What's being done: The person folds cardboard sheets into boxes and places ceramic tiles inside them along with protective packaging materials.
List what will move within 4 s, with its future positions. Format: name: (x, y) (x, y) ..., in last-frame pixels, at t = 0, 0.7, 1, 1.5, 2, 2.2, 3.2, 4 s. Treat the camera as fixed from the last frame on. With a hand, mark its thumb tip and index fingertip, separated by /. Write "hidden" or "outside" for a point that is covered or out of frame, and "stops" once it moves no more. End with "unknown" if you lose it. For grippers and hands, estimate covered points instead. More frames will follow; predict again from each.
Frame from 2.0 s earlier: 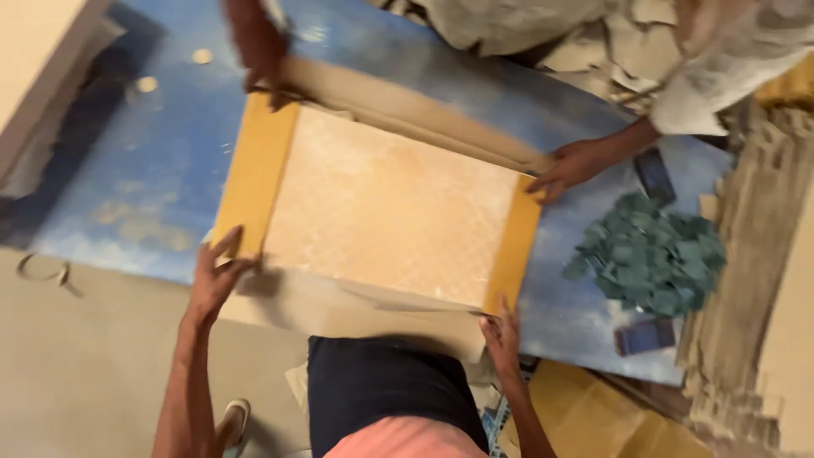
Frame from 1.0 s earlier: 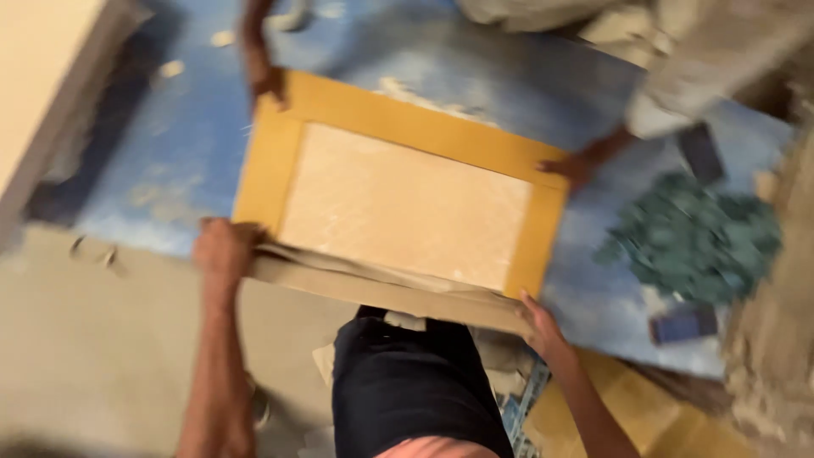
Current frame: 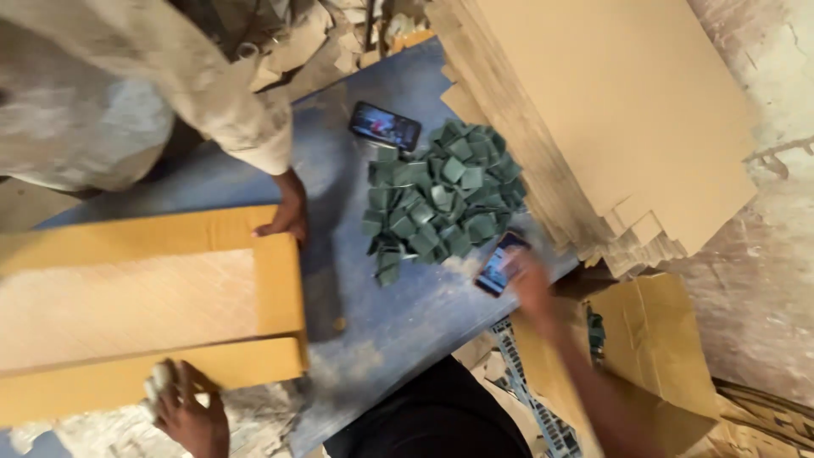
yellow and brown cardboard box sheet: (630, 114) (668, 97) (536, 127) (223, 296) (170, 378) (191, 372) (166, 365) (196, 350)
left hand: (220, 385)/(190, 362) (430, 303)/(422, 284) (435, 180)/(404, 169) (206, 442)/(209, 430) outside (294, 429)/(262, 451) (349, 419)/(320, 437) (429, 392)/(399, 379)
right hand: (507, 273)/(508, 263) (603, 171)/(602, 162) (516, 276)/(513, 257) (369, 399)/(350, 393) (288, 426)/(268, 411) (277, 400)/(264, 380) (398, 270)/(391, 256) (452, 319)/(453, 313)

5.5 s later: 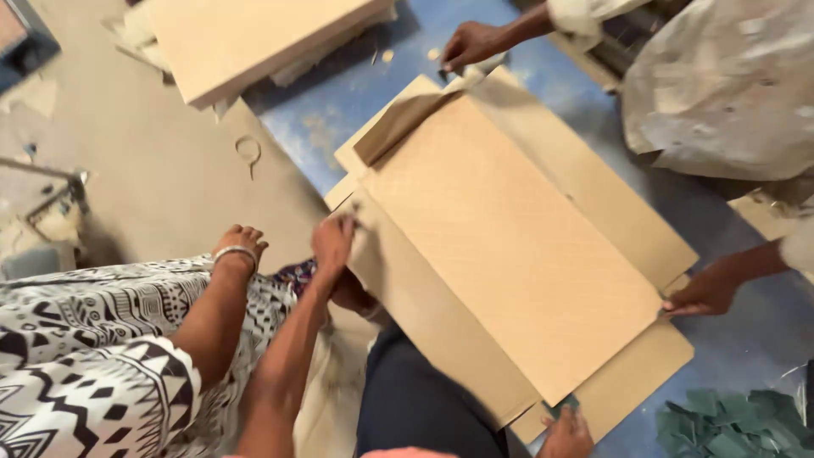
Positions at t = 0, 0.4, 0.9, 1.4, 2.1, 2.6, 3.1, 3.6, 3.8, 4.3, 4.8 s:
yellow and brown cardboard box sheet: (509, 254) (509, 254) (509, 254) (498, 268) (495, 259) (479, 251) (468, 229) (541, 258) (554, 231) (741, 232) hidden
green plastic corner protector: (352, 219) (351, 183) (355, 197) hidden hidden hidden hidden hidden hidden hidden hidden
green plastic corner protector: (561, 407) (540, 416) (546, 423) hidden hidden hidden hidden hidden hidden hidden hidden
left hand: (357, 222)/(355, 225) (357, 178)/(352, 191) (354, 190)/(352, 195) (361, 208)/(369, 183) (365, 201)/(352, 209) (370, 194)/(347, 181) (409, 284)/(418, 259) (459, 309)/(491, 293) (479, 312)/(510, 289) (563, 400)/(581, 357) (546, 445)/(544, 422)
right hand: (568, 410)/(562, 413) (549, 409)/(538, 403) (553, 418)/(547, 403) unknown

